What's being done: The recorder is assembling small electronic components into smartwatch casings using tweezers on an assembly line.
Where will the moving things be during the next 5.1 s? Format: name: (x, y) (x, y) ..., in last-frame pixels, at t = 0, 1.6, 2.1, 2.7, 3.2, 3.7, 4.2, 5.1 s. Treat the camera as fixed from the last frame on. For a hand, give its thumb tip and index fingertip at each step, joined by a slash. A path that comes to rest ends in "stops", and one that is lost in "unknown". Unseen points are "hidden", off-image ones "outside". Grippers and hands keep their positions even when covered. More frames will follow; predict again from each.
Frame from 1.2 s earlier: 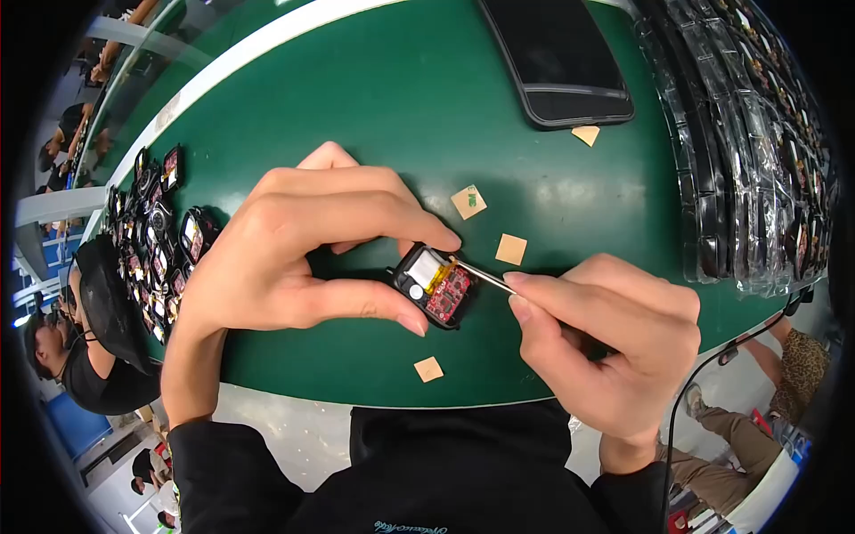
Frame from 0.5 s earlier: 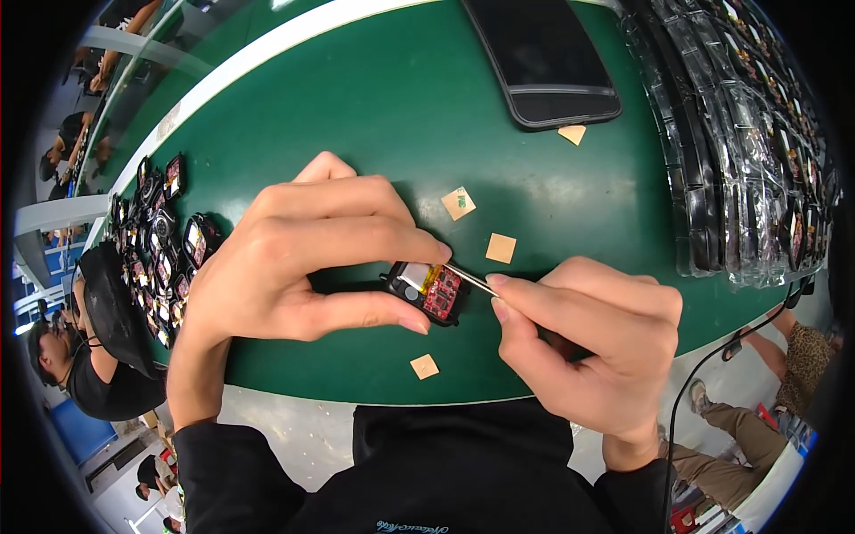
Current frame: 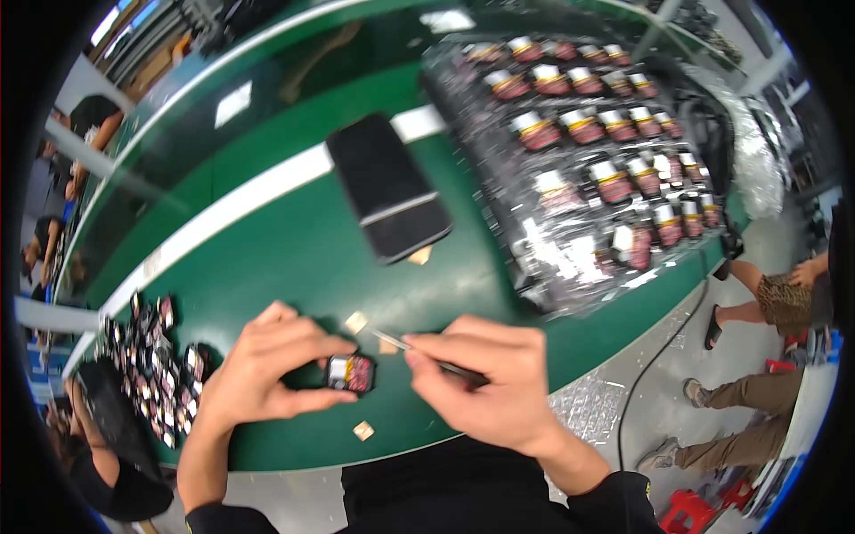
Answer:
metal tweezers: (421, 354) hidden hidden hidden (413, 361) (400, 361) (398, 358) (400, 366)
open black smartwatch casing: hidden hidden hidden (334, 359) (364, 367) (365, 372) (363, 369) (358, 375)
right hand: (417, 354)/(409, 338) (364, 348)/(372, 340) (368, 347)/(371, 338) (412, 354)/(411, 340) (422, 366)/(411, 351) (424, 373)/(414, 357) (428, 369)/(405, 348) (427, 370)/(407, 359)

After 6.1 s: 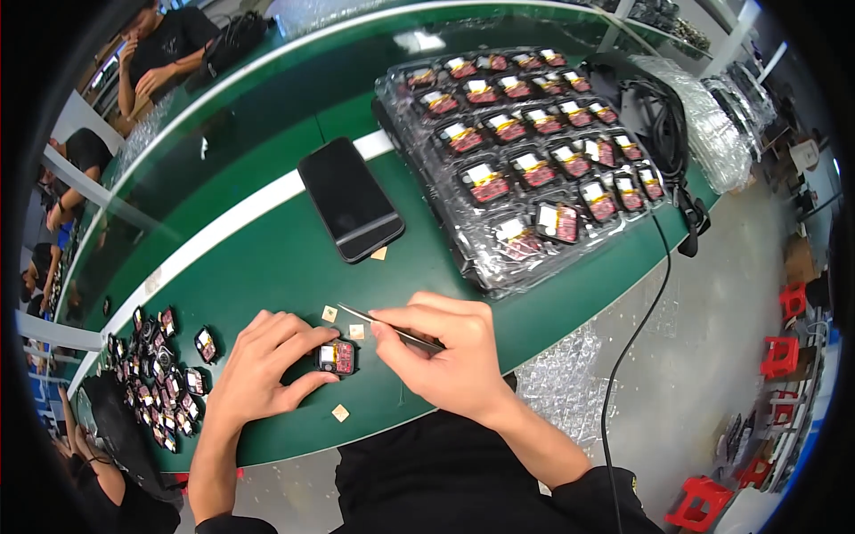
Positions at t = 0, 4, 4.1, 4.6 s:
clear plastic tray: (701, 127) (602, 135) (528, 128) (528, 145)
right hand: (378, 327)/(371, 311) (659, 60)/(650, 77) (594, 56)/(598, 81) (582, 71)/(597, 85)

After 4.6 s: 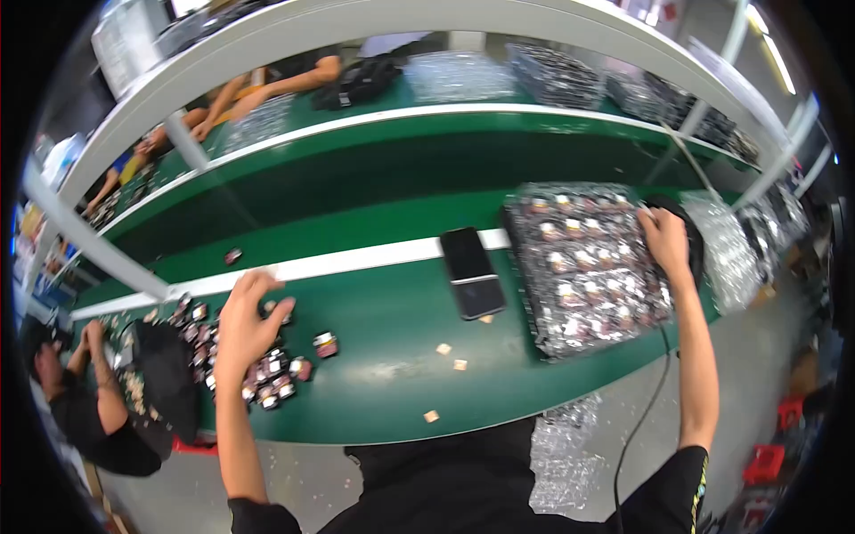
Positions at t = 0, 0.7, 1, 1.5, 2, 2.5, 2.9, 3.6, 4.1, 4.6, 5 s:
metal tweezers: hidden hidden hidden hidden (466, 353) (449, 372) (439, 369) (432, 369) (431, 372) (430, 373) (443, 362)
open black smartwatch casing: (234, 255) (298, 301) (327, 320) (375, 348) (395, 367) (402, 353) (408, 354) (407, 361) (404, 365) stops
left hand: (286, 307)/(277, 287) (259, 257)/(255, 241) (411, 361)/(424, 343) (395, 368)/(399, 330) (418, 388)/(422, 354) (404, 395)/(410, 356) (405, 399)/(410, 354) (400, 399)/(404, 355) (398, 400)/(404, 359) (401, 400)/(405, 362) (398, 395)/(413, 351)
right hand: (641, 211)/(648, 221) (723, 288)/(718, 300) (642, 423)/(636, 437) (508, 433)/(506, 419) (470, 364)/(465, 351) (448, 373)/(443, 363) (445, 373)/(440, 363) (445, 378)/(437, 361) (447, 379)/(437, 367) (444, 382)/(437, 368) (434, 375)/(436, 355)

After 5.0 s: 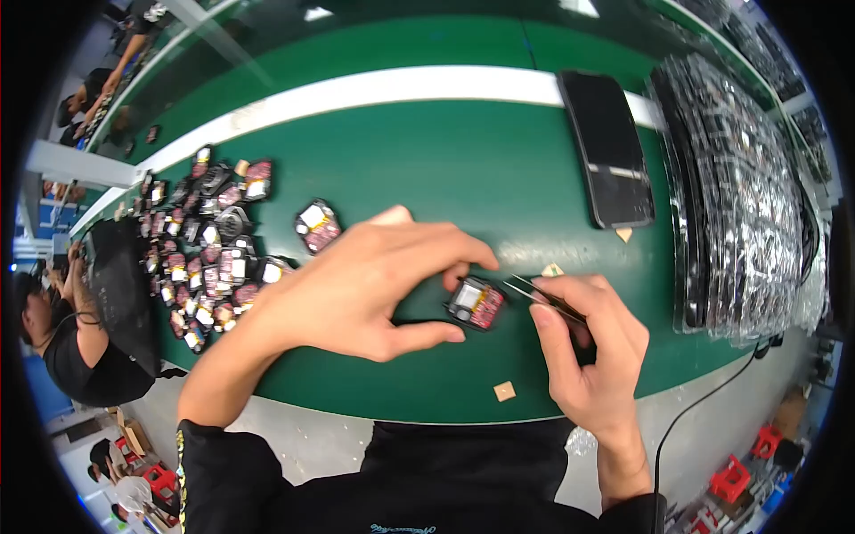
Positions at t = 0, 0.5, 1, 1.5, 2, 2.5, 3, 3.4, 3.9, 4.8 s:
metal tweezers: (545, 299) (721, 248) (797, 216) (797, 246) (543, 312) (504, 295) (498, 291) (496, 305) (493, 305) (533, 291)
open black smartwatch casing: (318, 226) (334, 226) (348, 226) (453, 265) (463, 295) (463, 301) (464, 299) (454, 307) (456, 308) (457, 299)
open black smartwatch casing: (476, 303) (497, 313) (784, 193) (781, 201) stops
left hand: (450, 341)/(492, 266) (406, 293)/(435, 232) (320, 255)/(329, 202) (431, 292)/(452, 231) (446, 334)/(465, 266) (444, 348)/(462, 266) (448, 351)/(458, 265) (439, 356)/(451, 275) (442, 355)/(454, 278) (448, 335)/(472, 277)
right hand: (523, 318)/(538, 284) (491, 341)/(519, 296) (780, 201)/(787, 209) (784, 267)/(776, 236) (525, 311)/(525, 286) (519, 310)/(517, 290) (515, 310)/(513, 284) (515, 318)/(510, 296) (514, 318)/(506, 297) (517, 312)/(527, 275)

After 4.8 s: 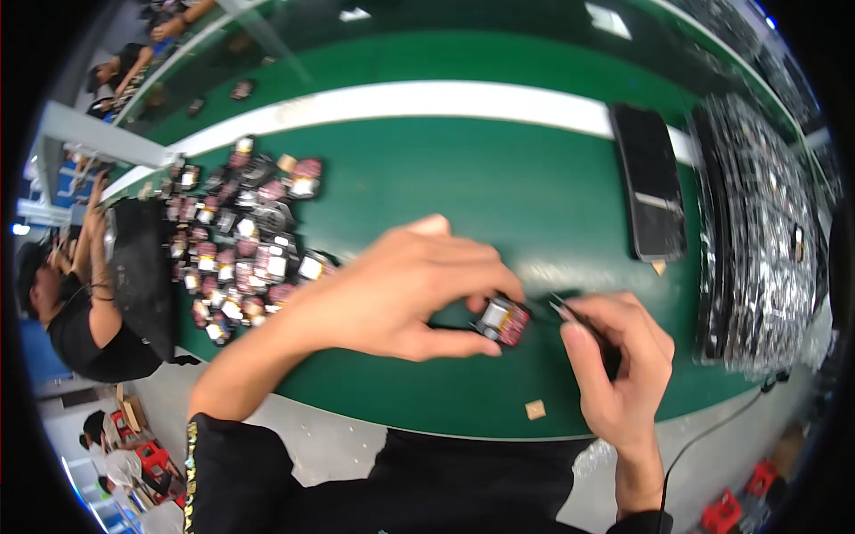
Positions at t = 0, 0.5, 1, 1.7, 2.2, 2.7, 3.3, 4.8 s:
metal tweezers: (574, 318) (531, 309) (617, 310) (745, 304) (594, 322) (559, 322) (558, 317) (553, 325)
open black smartwatch casing: (501, 319) (508, 321) (759, 265) hidden hidden hidden hidden hidden
open black smartwatch casing: (306, 178) (306, 178) (293, 177) (522, 284) (524, 321) (524, 326) (522, 320) (515, 328)
left hand: (487, 353)/(517, 299) (462, 339)/(516, 282) (289, 185)/(281, 152) (502, 306)/(545, 245) (500, 353)/(535, 287) (498, 371)/(531, 292) (501, 371)/(519, 286) (497, 368)/(516, 296)
right hand: (557, 337)/(571, 303) (502, 346)/(531, 306) (750, 283)/(774, 255) (743, 340)/(749, 294) (586, 326)/(587, 313) (574, 337)/(578, 323) (573, 334)/(578, 317) (569, 342)/(569, 324)

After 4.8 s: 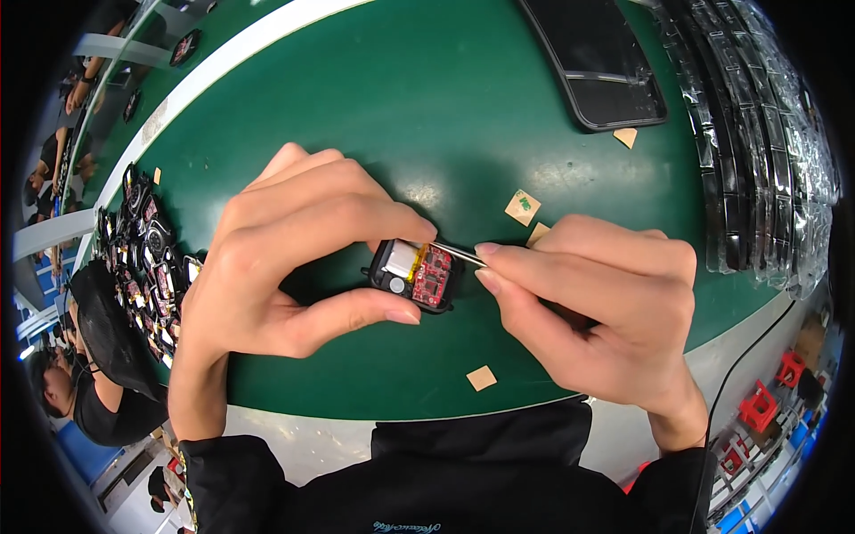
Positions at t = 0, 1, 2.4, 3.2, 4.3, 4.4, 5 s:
metal tweezers: (470, 258) (562, 295) (589, 275) (566, 225) (507, 260) (506, 262) (497, 255)
open black smartwatch casing: (415, 274) (402, 260) hidden hidden hidden hidden hidden
open black smartwatch casing: (184, 48) (184, 48) (293, 26) (414, 190) (450, 270) (449, 270) (449, 263)
left hand: (408, 332)/(404, 230) (396, 287)/(398, 221) (321, 68)/(322, 0) (367, 223)/(426, 129) (429, 333)/(442, 218) unknown
right hand: (506, 274)/(489, 253) (534, 288)/(542, 253) (560, 264)/(566, 236) (572, 253)/(582, 220) (542, 278)/(524, 250) (543, 279)/(525, 252) (535, 277)/(522, 249)

